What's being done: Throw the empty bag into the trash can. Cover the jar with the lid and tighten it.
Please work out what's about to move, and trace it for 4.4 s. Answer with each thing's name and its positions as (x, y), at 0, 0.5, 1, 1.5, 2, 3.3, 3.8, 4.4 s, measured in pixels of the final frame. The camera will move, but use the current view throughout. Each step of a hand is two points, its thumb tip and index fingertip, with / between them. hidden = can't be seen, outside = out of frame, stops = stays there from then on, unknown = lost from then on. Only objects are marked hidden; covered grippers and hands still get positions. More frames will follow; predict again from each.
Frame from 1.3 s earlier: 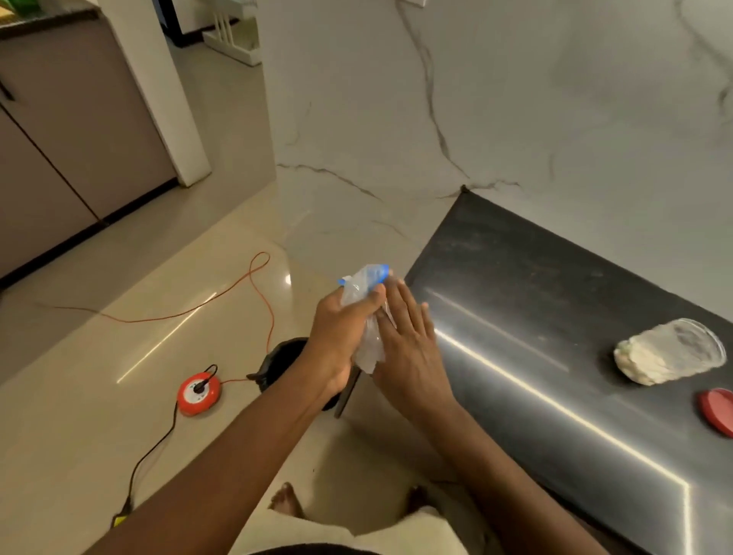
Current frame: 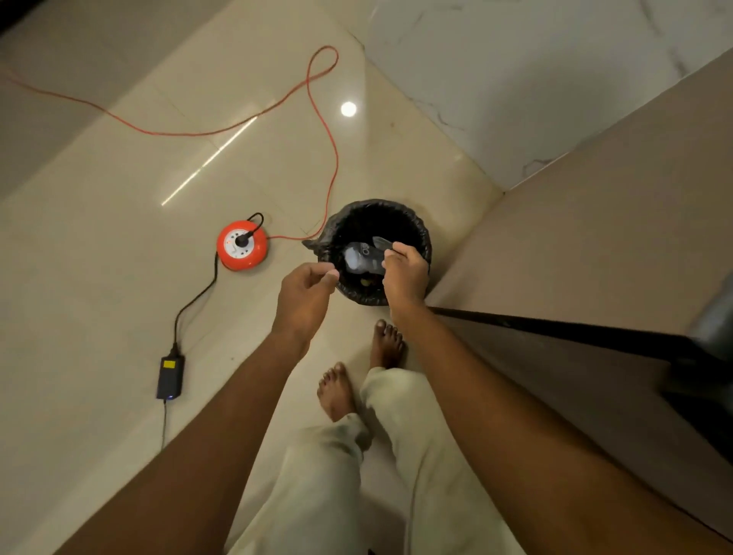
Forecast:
left hand: (333, 275)/(336, 273) (710, 379)/outside unknown

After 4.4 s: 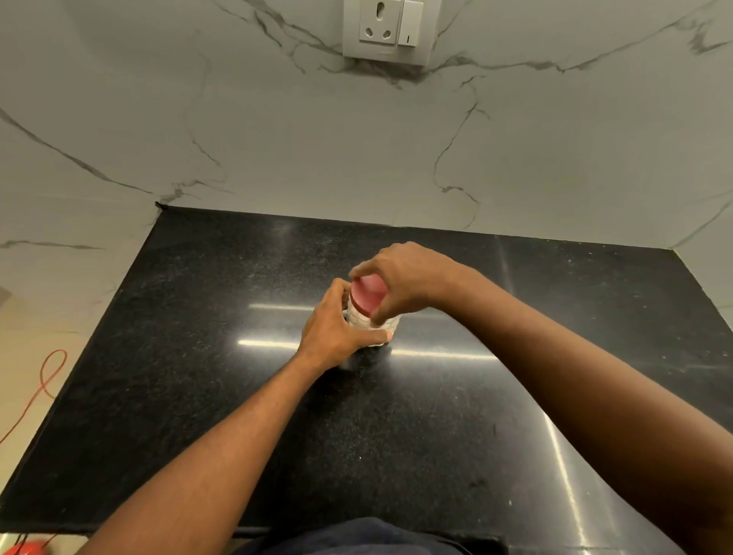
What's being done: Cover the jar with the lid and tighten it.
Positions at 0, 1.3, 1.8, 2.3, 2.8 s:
clear textured jar with white contents: (371, 320) (372, 321) (372, 320) (374, 319) (369, 287)
red round jar lid: (371, 294) (377, 299) (375, 294) (373, 291) (370, 267)
left hand: (393, 336)/(361, 293) (394, 337)/(362, 293) (395, 335)/(360, 297) (397, 333)/(358, 300) (379, 306)/(348, 271)
right hand: (367, 316)/(355, 273) (351, 272)/(388, 272) (358, 275)/(404, 289) (354, 315)/(379, 272) (362, 307)/(389, 247)

